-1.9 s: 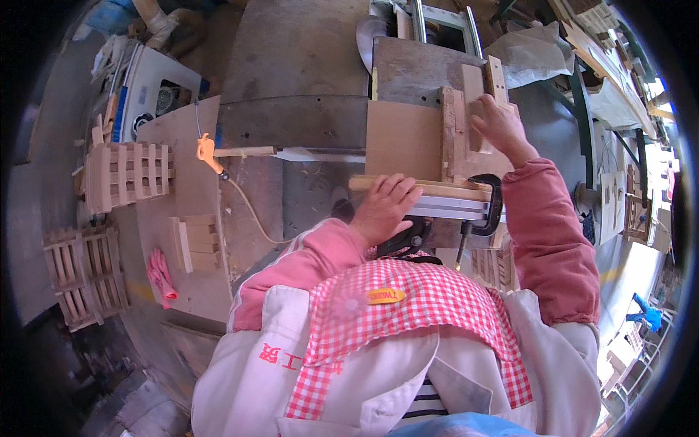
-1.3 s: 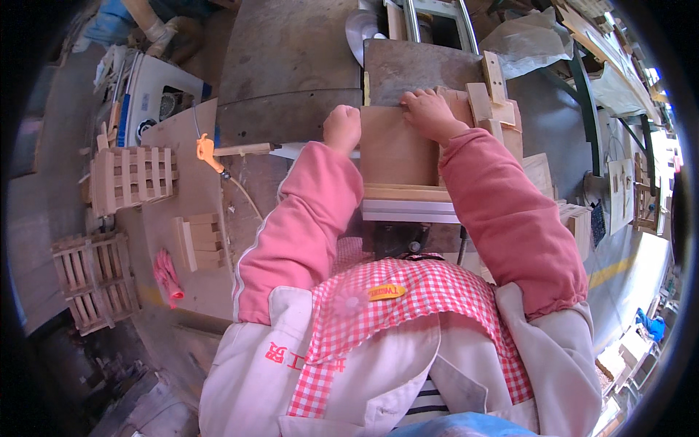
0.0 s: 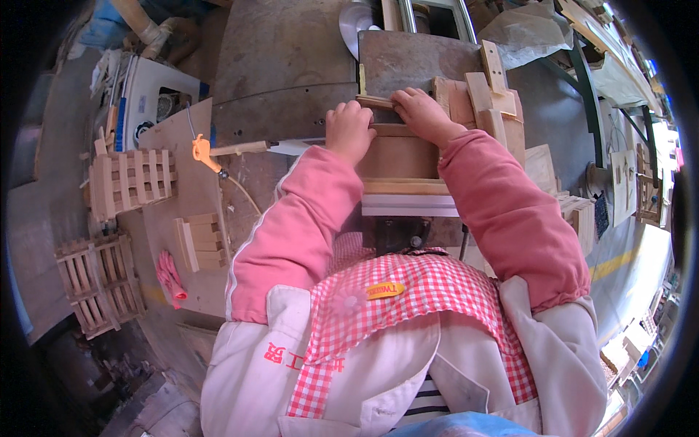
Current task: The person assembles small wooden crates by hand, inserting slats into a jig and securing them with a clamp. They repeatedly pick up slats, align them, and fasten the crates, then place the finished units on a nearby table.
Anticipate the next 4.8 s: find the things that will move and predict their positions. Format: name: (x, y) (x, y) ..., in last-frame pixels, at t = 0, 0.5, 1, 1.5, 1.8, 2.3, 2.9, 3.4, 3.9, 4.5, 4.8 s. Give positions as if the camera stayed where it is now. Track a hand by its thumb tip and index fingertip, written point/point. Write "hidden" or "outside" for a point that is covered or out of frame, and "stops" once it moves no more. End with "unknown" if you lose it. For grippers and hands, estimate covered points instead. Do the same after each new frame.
bunch of thin wooden slats: (398, 142) (398, 146) (388, 132) (385, 126) (380, 130) (387, 130) (370, 169) (265, 222) (208, 234) (218, 231) (212, 232)
left hand: (373, 131)/(367, 123) (376, 140)/(372, 131) (377, 154)/(375, 143) (368, 165)/(354, 160) (350, 126)/(344, 120) (382, 134)/(377, 120) (353, 192)/(344, 177) (241, 240)/(236, 226) (194, 243)/(189, 234) stops
right hand: (395, 108)/(392, 101) (396, 126)/(390, 114) (395, 136)/(391, 116) (398, 138)/(391, 116) (401, 144)/(390, 118) (404, 143)/(398, 125) (385, 179)/(373, 158) (261, 200)/(260, 192) (196, 219)/(202, 214) (208, 211)/(217, 205) (219, 231)/(229, 231)

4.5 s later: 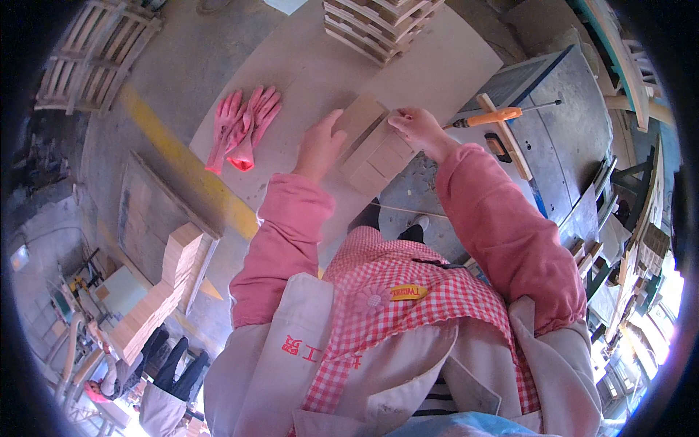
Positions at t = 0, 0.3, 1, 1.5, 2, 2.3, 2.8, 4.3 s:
bunch of thin wooden slats: (369, 143) (370, 140) (362, 139) (360, 137) (358, 135) (364, 136) stops
left hand: (343, 134)/(337, 112) (342, 134)/(338, 111) (318, 167)/(319, 174) (330, 159)/(331, 170) (330, 156)/(328, 161) (314, 148)/(303, 138) (339, 132)/(328, 126) (549, 265)/(555, 265)
right hand: (389, 117)/(394, 120) (386, 151)/(392, 162) (398, 113)/(408, 101) (377, 124)/(386, 107) (376, 123)/(384, 107) (396, 118)/(403, 117) (348, 164)/(355, 173) (510, 348)/(510, 348)

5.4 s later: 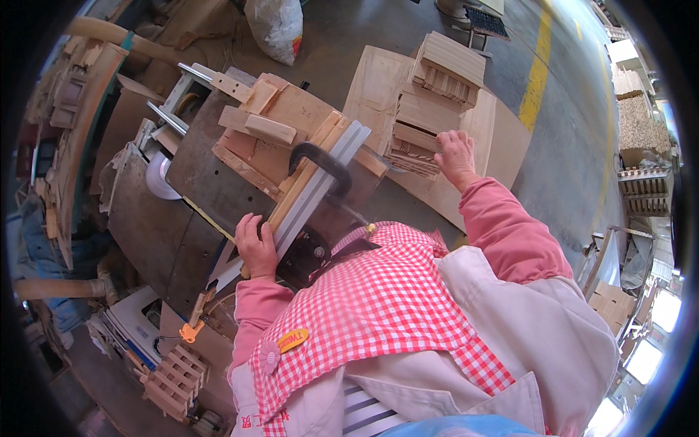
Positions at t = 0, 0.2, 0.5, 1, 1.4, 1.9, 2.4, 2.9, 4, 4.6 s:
bunch of thin wooden slats: (417, 137) (418, 139) (420, 127) (379, 143) (357, 148) (259, 223) (223, 217) (245, 214) (244, 214) (247, 221)
left hand: (265, 225)/(259, 218) (266, 225)/(260, 218) (267, 225)/(261, 217) (267, 223)/(261, 218) (268, 218)/(265, 212) (281, 236)/(279, 202) (273, 236)/(255, 217) (292, 241)/(275, 227) stops
right hand: (438, 155)/(439, 140) (438, 158)/(441, 143) (435, 150)/(437, 130) (400, 165)/(394, 140) (377, 187)/(370, 176) (297, 250)/(270, 228) (248, 222)/(234, 205) (258, 205)/(247, 201) (238, 193)/(235, 191) (248, 202)/(244, 198)

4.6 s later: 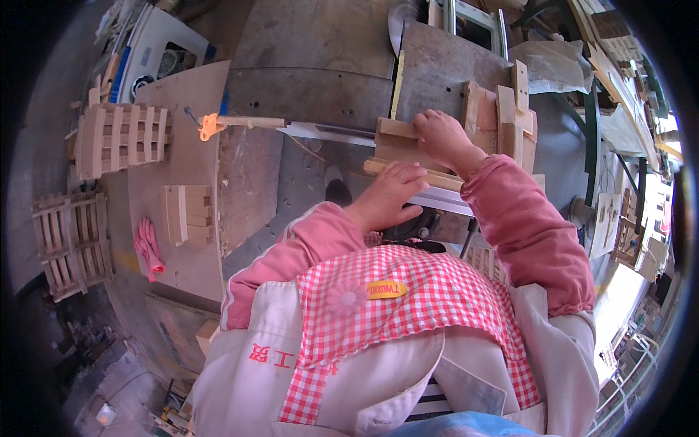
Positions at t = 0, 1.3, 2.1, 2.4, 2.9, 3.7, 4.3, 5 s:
wooden push block with handle: (509, 123) (509, 123) (509, 123) (509, 123) (508, 127) (435, 96) (425, 110) (418, 115)
bunch of thin wooden slats: (406, 144) (417, 128) (420, 129) (420, 129) (419, 129) (411, 129) stops
left hand: (417, 211)/(426, 187) (372, 100)/(370, 92) (372, 111)/(367, 113) (373, 114)/(371, 118) (382, 90)/(381, 90) (383, 86)/(380, 77) (383, 86)/(379, 77) (385, 87)/(382, 83)
right hand: (423, 137)/(422, 128) (428, 95)/(420, 90) (523, 120)/(522, 107) (520, 129)/(523, 117) (506, 128)/(520, 116) (433, 92)/(442, 90) (419, 100)/(428, 98) (414, 111)/(425, 106)

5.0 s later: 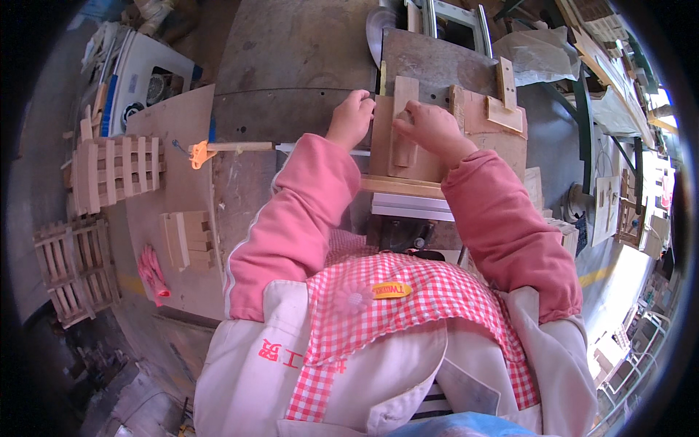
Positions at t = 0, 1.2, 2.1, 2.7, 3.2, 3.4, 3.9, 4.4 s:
wooden push block with handle: (404, 126) (410, 128) (414, 119) (415, 95) (412, 74) (411, 67) (408, 49) (407, 34)
bunch of thin wooden slats: (393, 139) (391, 140) (392, 136) (391, 115) (391, 99) (391, 93) (391, 79) (392, 66)
sliding saw table with fence and clamped jig: (447, 129) (447, 129) (446, 127) (448, 110) (448, 94) (448, 88) (447, 73) (447, 60)
left hand: (369, 100)/(367, 95) (364, 148)/(364, 147) (415, 222)/(427, 188) (418, 201)/(428, 161) (421, 183)/(425, 149) (422, 176)/(425, 144) (425, 159)/(429, 121) (427, 143)/(429, 105)
right hand: (399, 122)/(410, 115) (398, 122)/(410, 116) (396, 122)/(410, 114) (397, 102)/(411, 95) (399, 86)/(413, 78) (400, 79)/(414, 73) (400, 65)/(415, 58) (401, 51)/(415, 45)

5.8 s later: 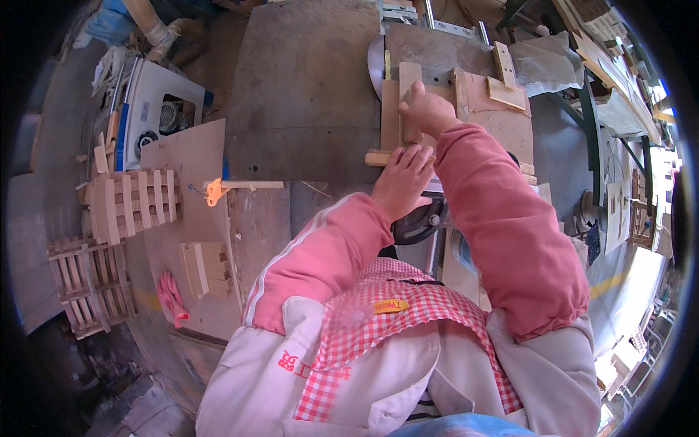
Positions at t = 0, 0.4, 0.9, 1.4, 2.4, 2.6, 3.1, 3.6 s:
wooden push block with handle: (411, 104) (477, 181) (525, 241) stops
bunch of thin wooden slats: (398, 118) (415, 168) (412, 187) (411, 188) (413, 195) (413, 195) (407, 186) (403, 176)
sliding saw table with fence and clamped jig: (451, 111) (455, 167) (452, 193) stops
left hand: (429, 201)/(431, 165) (420, 251)/(429, 213) (371, 151)/(369, 151) (377, 153)/(375, 154) (393, 184)/(391, 175) (393, 192)/(391, 183) (393, 200)/(391, 192) (388, 213)/(385, 204)
right hand: (404, 104)/(418, 94) (448, 136)/(458, 120) (456, 156)/(449, 140) (418, 141)/(416, 137) (413, 173)/(411, 164) (412, 173)/(410, 163) (413, 183)/(409, 167) (412, 186)/(406, 166)

